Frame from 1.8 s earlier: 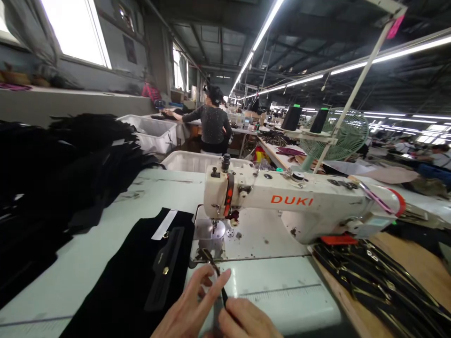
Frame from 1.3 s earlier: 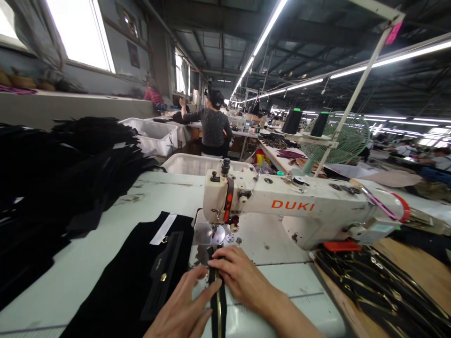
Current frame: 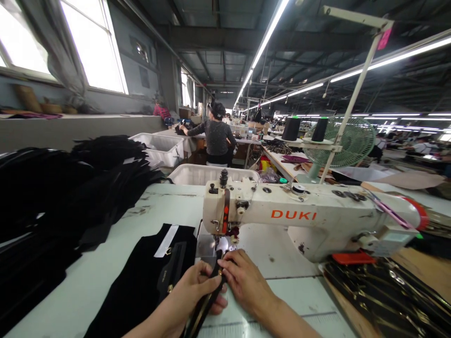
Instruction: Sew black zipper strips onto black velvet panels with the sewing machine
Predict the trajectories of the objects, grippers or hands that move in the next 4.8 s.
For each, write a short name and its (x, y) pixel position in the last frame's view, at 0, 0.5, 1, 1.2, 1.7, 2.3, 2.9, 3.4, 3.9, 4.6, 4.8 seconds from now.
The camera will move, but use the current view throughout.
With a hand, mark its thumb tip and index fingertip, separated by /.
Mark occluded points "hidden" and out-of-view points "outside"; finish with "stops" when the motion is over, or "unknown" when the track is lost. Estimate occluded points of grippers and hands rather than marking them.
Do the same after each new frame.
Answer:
black zipper strip with gold teeth: (204, 302) (210, 299) (215, 298) (214, 295) (216, 295) (221, 303) (205, 309) (206, 310) (218, 308) (219, 298) (218, 298)
black velvet panel with leather trim and white label: (147, 286) (155, 285) (176, 287) (176, 283) (179, 285) (160, 301) (154, 285) (154, 285) (159, 292) (182, 281) (182, 279)
left hand: (223, 270)/(212, 275) (192, 253)/(194, 248) (198, 248)/(201, 240) (202, 279)/(211, 254) (199, 294)/(211, 264) (186, 264)/(185, 265) (211, 293)/(206, 281) (230, 275)/(224, 279) (196, 250)/(199, 238) (206, 287)/(216, 259) (208, 292)/(218, 264)
right hand: (226, 271)/(215, 265) (220, 285)/(212, 266) (217, 280)/(212, 265) (216, 285)/(214, 268) (215, 284)/(213, 264) (225, 276)/(218, 268) (219, 272)/(214, 263) (222, 259)/(216, 264) (214, 283)/(215, 262) (215, 292)/(213, 269) (214, 292)/(214, 271)

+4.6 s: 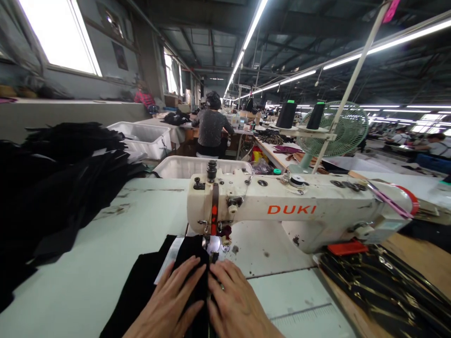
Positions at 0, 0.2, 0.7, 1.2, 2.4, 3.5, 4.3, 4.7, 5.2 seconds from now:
black zipper strip with gold teeth: (210, 305) (209, 305) (209, 301) (210, 300) (212, 285) (213, 285) (211, 289) (209, 324) (243, 285)
black velvet panel with leather trim and white label: (163, 296) (163, 293) (163, 291) (162, 291) (165, 274) (167, 273) (165, 277) (151, 317) (150, 306)
left hand: (195, 294)/(206, 262) (198, 298)/(209, 268) (199, 294)/(209, 264) (193, 290)/(208, 263) (192, 273)/(207, 252) (193, 271)/(209, 250) (194, 268)/(208, 250) outside/(203, 335) (154, 307)/outside
right hand: (206, 299)/(203, 273) (204, 299)/(204, 275) (205, 297)/(204, 277) (206, 294)/(203, 280) (210, 264)/(207, 251) (214, 264)/(207, 250) (215, 266)/(206, 251) outside/(205, 327) (243, 293)/(234, 301)

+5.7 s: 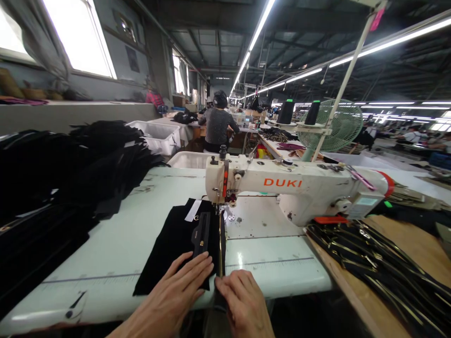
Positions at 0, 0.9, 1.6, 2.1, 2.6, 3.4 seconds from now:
black zipper strip with gold teeth: (221, 263) (220, 256) (219, 239) (218, 242) (219, 245) (219, 237)
black velvet panel with leather trim and white label: (180, 252) (179, 252) (182, 241) (184, 232) (185, 233) (186, 227)
left hand: (200, 286)/(218, 267) (198, 301)/(224, 267) unknown
right hand: (225, 295)/(214, 283) (234, 275)/(217, 270) (225, 234)/(213, 225) (229, 224)/(223, 219) (227, 216)/(226, 215) (228, 229)/(217, 221)

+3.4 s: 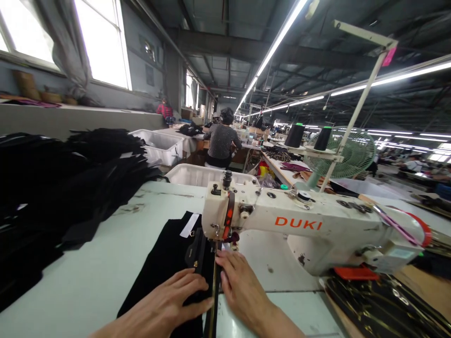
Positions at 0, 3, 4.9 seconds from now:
black zipper strip with gold teeth: (214, 291) (217, 280) (223, 310)
black velvet panel with leather trim and white label: (173, 277) (254, 276) (276, 320)
plain black velvet panel: hidden (36, 216) (165, 313)
left hand: outside/(220, 307) (97, 190)/(92, 186) (192, 282)/(207, 264)
right hand: (227, 276)/(213, 263) (229, 293)/(219, 277) (215, 337)/(213, 337)

